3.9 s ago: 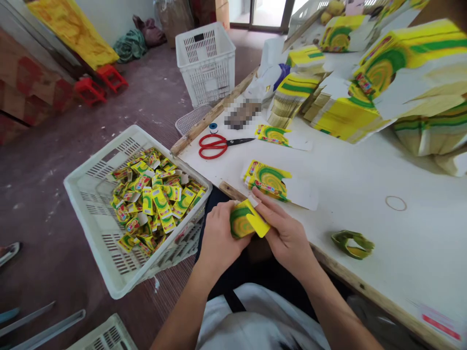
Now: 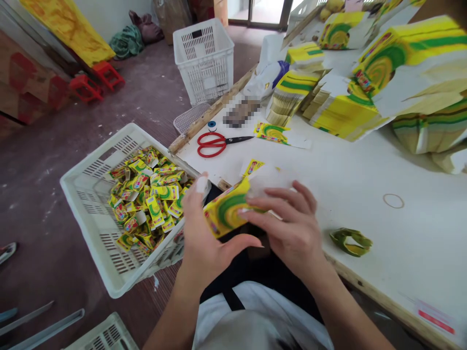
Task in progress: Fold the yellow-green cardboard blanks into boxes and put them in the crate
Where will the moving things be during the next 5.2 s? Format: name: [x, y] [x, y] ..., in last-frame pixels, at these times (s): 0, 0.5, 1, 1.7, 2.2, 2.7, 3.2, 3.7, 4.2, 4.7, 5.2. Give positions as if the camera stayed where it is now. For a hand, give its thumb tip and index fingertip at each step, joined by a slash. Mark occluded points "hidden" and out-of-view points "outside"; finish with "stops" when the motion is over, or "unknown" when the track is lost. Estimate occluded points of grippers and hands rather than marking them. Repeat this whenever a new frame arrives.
yellow-green cardboard box: [235, 206] [256, 225] [249, 220] [244, 213] hidden hidden hidden hidden hidden hidden hidden
yellow-green cardboard box: [255, 169] [255, 169] [255, 169] [255, 169] [255, 169] [272, 181] [217, 214] [213, 223] [250, 194] [257, 218] [261, 236]
right hand: [263, 211]/[240, 216] [251, 216]/[239, 194] [260, 220]/[242, 200] [249, 221]/[250, 196] [282, 198]/[280, 180] [283, 198]/[290, 179] [234, 250]/[235, 205] [235, 242]/[223, 226] [281, 202]/[261, 196] [271, 214]/[300, 169] [256, 217]/[243, 190]

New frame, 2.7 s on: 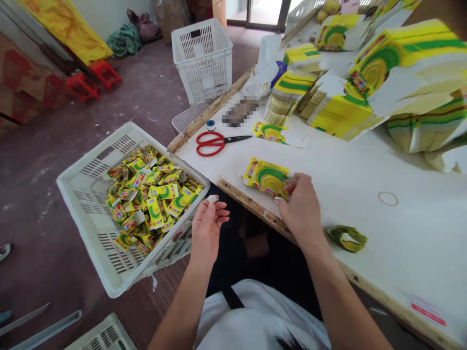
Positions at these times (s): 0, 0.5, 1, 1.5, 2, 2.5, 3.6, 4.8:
yellow-green cardboard box: [269, 179] [217, 210] [213, 220] [249, 189] [256, 214] [260, 231] [247, 223] hidden
left hand: [214, 203]/[217, 200] [197, 206]/[210, 190] [204, 215]/[214, 212] [201, 208]/[191, 192] [259, 230]/[238, 200] [258, 241]/[255, 212] [249, 235]/[243, 209] [190, 201]/[210, 195]
right hand: [281, 197]/[287, 177] [232, 247]/[234, 203] [233, 240]/[222, 224] [279, 199]/[259, 193] [268, 211]/[297, 166] [254, 214]/[241, 188] [257, 232]/[241, 226] [280, 196]/[273, 180]

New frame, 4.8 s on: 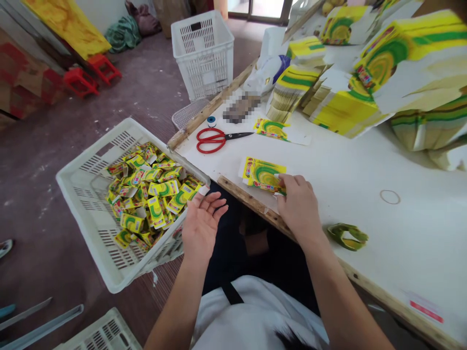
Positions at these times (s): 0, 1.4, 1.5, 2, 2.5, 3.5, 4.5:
yellow-green cardboard box: [266, 175] [229, 213] [222, 218] [244, 194] [255, 225] [242, 218] hidden
left hand: [190, 198]/[210, 191] [227, 220]/[225, 204] [225, 210]/[217, 205] [229, 224]/[188, 185] [256, 237]/[247, 204] [244, 232]/[236, 206] [217, 202]/[216, 196]
right hand: [281, 193]/[274, 177] [234, 228]/[239, 205] [233, 231]/[232, 217] [275, 202]/[257, 203] [249, 211]/[247, 187] [257, 224]/[238, 210] [281, 196]/[277, 180]

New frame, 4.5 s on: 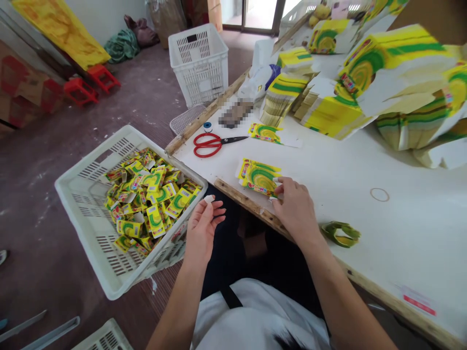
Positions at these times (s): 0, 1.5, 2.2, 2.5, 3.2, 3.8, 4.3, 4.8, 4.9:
yellow-green cardboard box: [262, 178] [259, 179] [231, 208] [230, 207] [225, 206] [229, 201] [248, 198] [256, 210] [257, 223]
left hand: [213, 204]/[213, 199] [226, 206]/[227, 205] [250, 202]/[250, 197] [246, 203]/[242, 194] [221, 195]/[241, 191] [233, 206]/[232, 192] [216, 204]/[208, 183] [260, 229]/[248, 195] [260, 233]/[254, 199]
right hand: [276, 197]/[272, 182] [274, 197]/[278, 186] [255, 219]/[262, 211] [250, 217]/[260, 216] [246, 230]/[249, 222] [257, 218]/[250, 218] [285, 199]/[269, 199] [269, 207]/[268, 182] [261, 206]/[248, 193]

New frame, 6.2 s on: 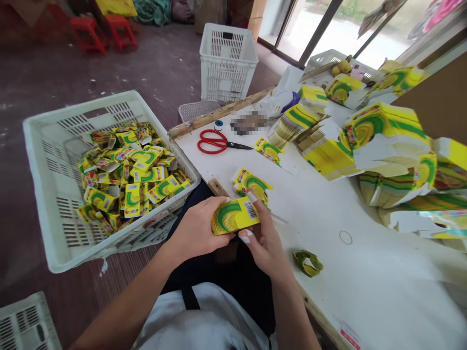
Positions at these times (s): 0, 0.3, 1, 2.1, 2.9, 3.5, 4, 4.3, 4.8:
yellow-green cardboard box: [235, 215] [183, 174] [173, 179] [173, 179] [173, 179] [173, 179] [173, 179] [173, 179] hidden
yellow-green cardboard box: [253, 185] [253, 185] [255, 191] [224, 209] [240, 216] [230, 226] [230, 220] [229, 213] [148, 179]
left hand: [232, 233]/[232, 204] [195, 193]/[188, 182] [224, 210]/[220, 200] [209, 201]/[218, 194] [237, 234]/[236, 199] [233, 229]/[235, 198] [226, 236]/[228, 211] [228, 227]/[222, 200] [194, 193]/[183, 184]
right hand: [238, 227]/[242, 198] [259, 208]/[262, 194] [267, 207]/[268, 203] [239, 226]/[231, 224] [246, 219]/[249, 195] [237, 229]/[224, 206] [244, 231]/[230, 222] [233, 225]/[247, 195] [265, 206]/[265, 198]

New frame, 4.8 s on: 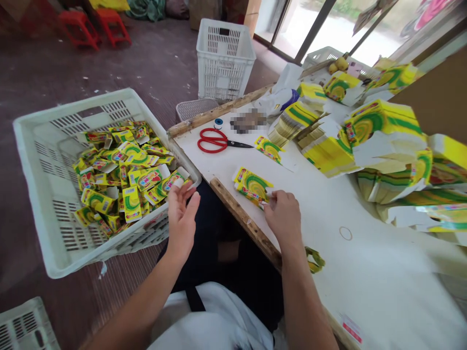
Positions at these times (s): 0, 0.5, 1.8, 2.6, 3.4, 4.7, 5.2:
yellow-green cardboard box: [254, 187] [218, 214] [247, 216] [236, 229] [234, 217] [133, 175] [133, 175]
yellow-green cardboard box: hidden [255, 187] [255, 187] [255, 187] [255, 187] [212, 217] [210, 208]
left hand: [198, 193]/[186, 184] [221, 216]/[236, 200] [242, 236]/[235, 204] [235, 236]/[237, 203] [233, 235]/[231, 209] [231, 217]/[239, 203] [211, 209]/[217, 204]
right hand: [267, 204]/[267, 197] [233, 237]/[237, 235] [255, 222]/[278, 193] [246, 233]/[229, 213] [243, 228]/[238, 212] [232, 234]/[244, 241] [221, 236]/[227, 217]

